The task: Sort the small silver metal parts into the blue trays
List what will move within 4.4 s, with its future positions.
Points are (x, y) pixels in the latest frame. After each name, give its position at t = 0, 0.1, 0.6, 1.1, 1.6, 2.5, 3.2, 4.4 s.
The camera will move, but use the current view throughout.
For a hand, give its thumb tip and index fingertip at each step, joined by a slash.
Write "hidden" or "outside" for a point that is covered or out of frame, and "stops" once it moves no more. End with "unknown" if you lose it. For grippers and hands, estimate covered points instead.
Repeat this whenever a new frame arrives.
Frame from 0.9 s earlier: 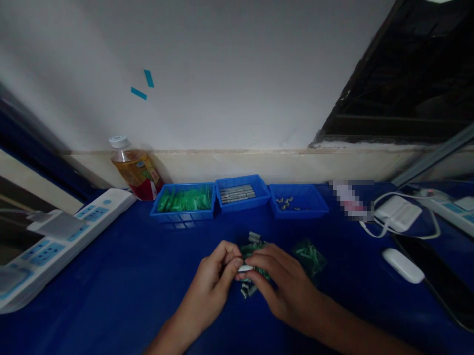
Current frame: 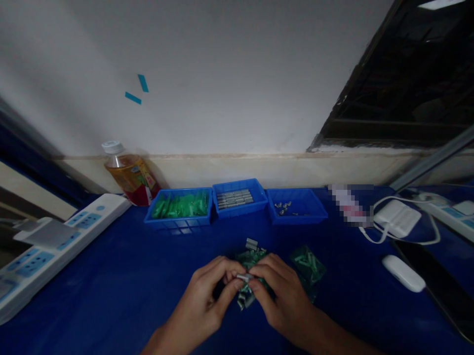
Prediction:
silver metal cylinder: (244, 278) (247, 279) (248, 197) (226, 191) hidden hidden hidden hidden
small silver screw: hidden hidden hidden hidden (234, 273) (302, 207) hidden hidden
left hand: (242, 282)/(245, 283) (239, 276)/(243, 281) (245, 293)/(242, 263) (229, 283)/(238, 277) (233, 275)/(232, 282) (232, 299)/(237, 300) (240, 276)/(236, 286) (248, 290)/(252, 282)
right hand: (251, 279)/(247, 278) (249, 286)/(246, 274) (251, 198)/(247, 198) (227, 190)/(223, 184) (249, 282)/(242, 272) (303, 207)/(303, 209) (274, 252)/(269, 242) (253, 281)/(256, 294)

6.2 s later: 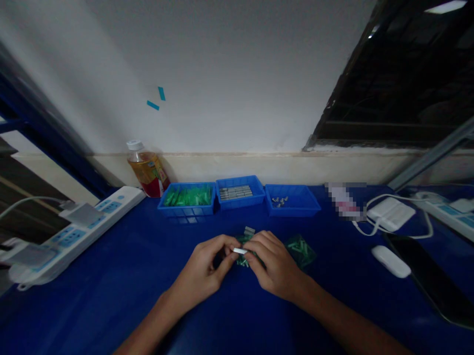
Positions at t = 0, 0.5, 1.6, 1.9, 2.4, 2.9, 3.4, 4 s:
silver metal cylinder: (239, 251) (241, 196) hidden hidden hidden hidden hidden hidden
green plastic parts bag: (245, 248) (245, 248) (245, 255) (239, 279) (264, 326) (264, 326) (264, 326) (244, 306)
small silver screw: hidden hidden hidden (225, 240) (245, 252) (301, 202) hidden hidden
left hand: (238, 253)/(240, 253) (243, 262)/(237, 238) (223, 255)/(230, 256) (223, 246)/(224, 243) (239, 254)/(239, 249) (229, 305)/(234, 285) (255, 331)/(259, 288) (233, 266)/(236, 268)
right hand: (245, 254)/(240, 252) (243, 198)/(243, 198) (248, 260)/(244, 252) (241, 274)/(236, 261) (254, 247)/(252, 253) (301, 202)/(303, 205) (288, 213)/(287, 216) outside/(238, 305)

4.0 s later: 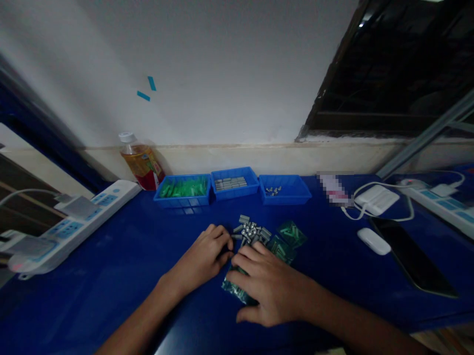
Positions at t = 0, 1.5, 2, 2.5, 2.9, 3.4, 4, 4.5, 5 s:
green plastic parts bag: (238, 284) (190, 199) (170, 188) (191, 187) hidden hidden hidden hidden hidden
small green plastic bag: (292, 235) (292, 235) (292, 235) (291, 235) (276, 230) hidden hidden hidden (275, 227)
small silver screw: hidden hidden hidden hidden hidden hidden (237, 224) (242, 225) (283, 192)
left hand: (229, 251)/(232, 252) (192, 204)/(192, 204) (165, 180)/(158, 179) (184, 180)/(174, 184) (242, 228)/(252, 220) (241, 231)/(242, 232) (240, 232)/(239, 224) (240, 224)/(241, 231) (237, 255)/(241, 251)
right hand: (236, 325)/(233, 284) (243, 252)/(229, 232) (252, 242)/(243, 225) (294, 227)/(291, 212) (275, 224)/(272, 219) (250, 236)/(247, 233) (242, 218)/(242, 225) (244, 230)/(236, 225) (284, 193)/(286, 193)

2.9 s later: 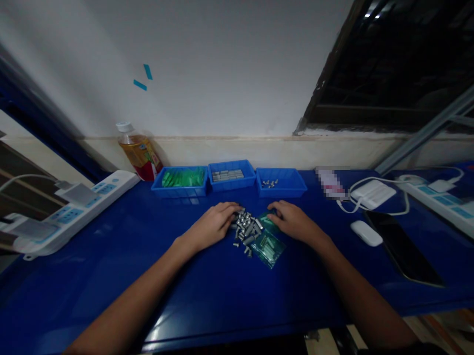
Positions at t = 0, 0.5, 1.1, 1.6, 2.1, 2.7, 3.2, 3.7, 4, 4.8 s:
small silver screw: hidden hidden (232, 213) (235, 214) (278, 184) hidden hidden hidden hidden hidden
small silver screw: hidden hidden hidden hidden hidden (230, 218) (236, 219) (240, 212) (279, 186) hidden
left hand: (236, 217)/(246, 210) (235, 220)/(236, 222) (234, 221)/(233, 213) (233, 212)/(235, 220) (230, 243)/(235, 240) (230, 220)/(228, 220) (238, 222)/(236, 219) (236, 220)/(239, 222) (233, 233)/(237, 232) (232, 237)/(241, 232)
right hand: (270, 215)/(267, 211) (244, 225)/(241, 223) (236, 207)/(236, 215) (237, 218)/(230, 213) (279, 185)/(282, 186) (238, 225)/(232, 218) (241, 216)/(238, 222) (246, 212)/(243, 211) (279, 187)/(281, 188) (245, 216)/(242, 219)

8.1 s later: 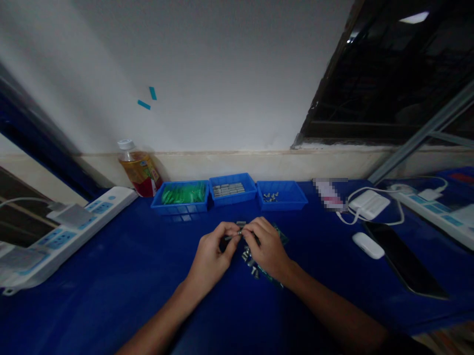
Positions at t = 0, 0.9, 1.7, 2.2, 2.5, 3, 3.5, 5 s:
small silver screw: (241, 231) (285, 195) hidden hidden hidden hidden hidden hidden
small silver screw: hidden hidden (237, 238) (241, 233) (241, 235) (250, 219) (287, 191) (287, 191)
left hand: (240, 236)/(240, 229) (245, 262)/(245, 254) (239, 235)/(233, 235) (241, 237)/(239, 230) (241, 239)/(240, 239) (243, 241)/(246, 240) (240, 255)/(245, 257) (240, 257)/(241, 256)
right hand: (245, 231)/(243, 237) (285, 197)/(288, 198) (244, 240)/(239, 239) (244, 234)/(243, 237) (245, 233)/(244, 239) (256, 220)/(253, 221) (271, 208)/(271, 204) (249, 233)/(245, 233)

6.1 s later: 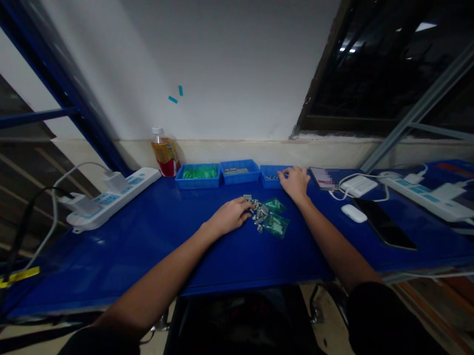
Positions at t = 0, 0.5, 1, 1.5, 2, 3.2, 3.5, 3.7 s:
small silver screw: hidden (240, 192) (271, 177) hidden hidden hidden hidden hidden
small silver screw: hidden hidden hidden (248, 201) (251, 188) (257, 183) (283, 176) hidden
left hand: (250, 215)/(255, 210) (242, 192)/(234, 185) (249, 209)/(252, 206) (247, 209)/(252, 203) (244, 197)/(247, 189) (247, 199)/(249, 186) (249, 204)/(251, 203) (246, 196)/(248, 194)
right hand: (281, 172)/(283, 175) (244, 197)/(241, 196) (269, 178)/(269, 180) (265, 181)/(265, 182) (253, 190)/(255, 191) (257, 185)/(254, 184) (283, 177)/(279, 175) (267, 180)/(264, 178)

